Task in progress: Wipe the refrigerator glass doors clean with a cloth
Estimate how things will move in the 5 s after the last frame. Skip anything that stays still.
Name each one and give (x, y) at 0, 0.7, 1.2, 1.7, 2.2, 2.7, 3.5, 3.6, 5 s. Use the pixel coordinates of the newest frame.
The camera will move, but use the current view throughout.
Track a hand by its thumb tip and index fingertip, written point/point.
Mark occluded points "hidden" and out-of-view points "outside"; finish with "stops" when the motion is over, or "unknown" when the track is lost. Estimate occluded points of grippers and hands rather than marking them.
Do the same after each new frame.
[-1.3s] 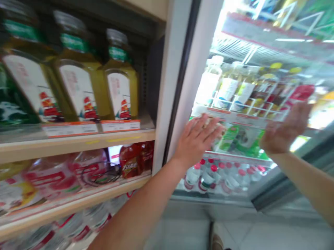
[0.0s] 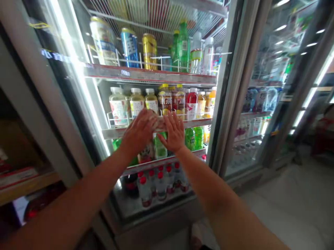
crumpled beige cloth: (158, 124) (155, 131) (154, 134) (155, 133) (156, 134) (161, 137) (161, 132) (163, 109) (168, 118)
left hand: (153, 130)/(157, 120) (131, 101)/(128, 77) unknown
right hand: (156, 134)/(162, 117) (155, 137)/(149, 127) (158, 137)/(152, 127) (154, 141)/(151, 127) (160, 138)/(152, 130) (158, 144)/(145, 144) (160, 138)/(145, 134) (159, 126)/(145, 119) (162, 131)/(150, 125)

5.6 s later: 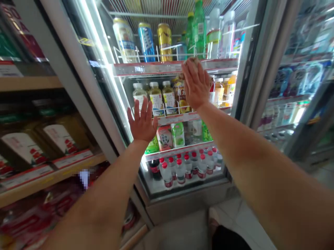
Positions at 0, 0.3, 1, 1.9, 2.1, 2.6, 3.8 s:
crumpled beige cloth: (192, 69) (195, 72) (201, 72) (189, 83) (202, 76) (198, 77) (196, 72)
left hand: (156, 119)/(152, 103) (153, 84)/(144, 61) (152, 76)/(146, 56) (152, 79)/(147, 57) (149, 79)/(147, 57) (150, 81)/(148, 58) (151, 82)/(150, 58)
right hand: (186, 80)/(181, 61) (188, 86)/(182, 70) (194, 81)/(196, 65) (182, 95)/(177, 79) (195, 84)/(198, 68) (190, 89)/(189, 73) (191, 84)/(187, 68)

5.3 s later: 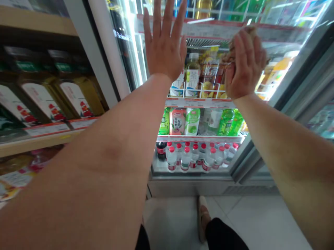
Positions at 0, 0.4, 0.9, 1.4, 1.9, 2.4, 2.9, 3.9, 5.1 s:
crumpled beige cloth: (244, 44) (237, 51) (231, 21) (225, 25) (217, 31) (243, 21) (231, 28) (213, 35) (230, 32)
left hand: (179, 45)/(184, 2) (179, 46)/(186, 0) (186, 39)/(185, 2) (190, 38)/outside (183, 37)/(184, 1) (183, 37)/outside (181, 43)/(185, 1) (186, 36)/outside (183, 45)/outside
right hand: (234, 63)/(238, 35) (223, 76)/(220, 49) (220, 30)/outside (214, 37)/(213, 7) (206, 49)/(201, 19) (237, 35)/(240, 4) (222, 44)/(220, 14) (208, 53)/(197, 31) (221, 50)/(219, 23)

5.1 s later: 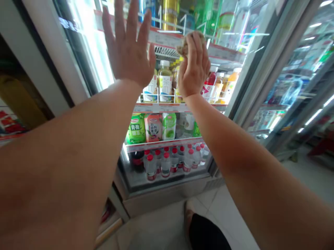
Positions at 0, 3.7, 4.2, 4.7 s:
crumpled beige cloth: (192, 47) (203, 60) (191, 62) (188, 67)
right hand: (187, 62)/(183, 38) (192, 67)/(197, 49) (186, 73)/(179, 55) (179, 80)/(171, 64)

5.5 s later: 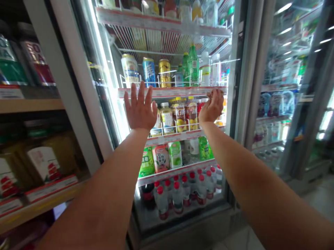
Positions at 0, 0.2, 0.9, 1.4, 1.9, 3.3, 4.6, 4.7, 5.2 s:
crumpled beige cloth: (214, 97) (200, 101) (209, 105) (172, 109) (168, 109) (163, 110) (170, 126) (160, 107) (148, 108)
left hand: (156, 104)/(151, 87) (155, 105)/(152, 86) (156, 104)/(151, 86) (163, 107)/(157, 89) (160, 106)/(158, 90) (163, 117)/(172, 116) (164, 133)/(178, 130) (156, 121)/(171, 111) (150, 122)/(159, 110)
right hand: (213, 100)/(214, 88) (197, 108)/(192, 96) (201, 112)/(199, 100) (169, 113)/(165, 96) (190, 115)/(189, 102) (192, 118)/(189, 106) stops

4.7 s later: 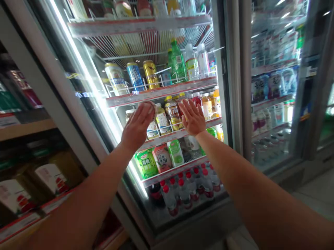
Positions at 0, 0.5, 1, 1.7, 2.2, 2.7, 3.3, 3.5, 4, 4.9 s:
crumpled beige cloth: (147, 110) (134, 114) (141, 113) (152, 111) (156, 111) (156, 119) (151, 120) (151, 120) (154, 130) (154, 109)
left hand: (146, 125)/(158, 113) (140, 127)/(146, 114) (142, 123)/(152, 114) (153, 116)/(163, 107) (153, 121)/(166, 115) (154, 127)/(166, 121) (151, 127)/(165, 122) (148, 128)/(162, 120) (153, 137)/(164, 132) (153, 119)/(165, 113)

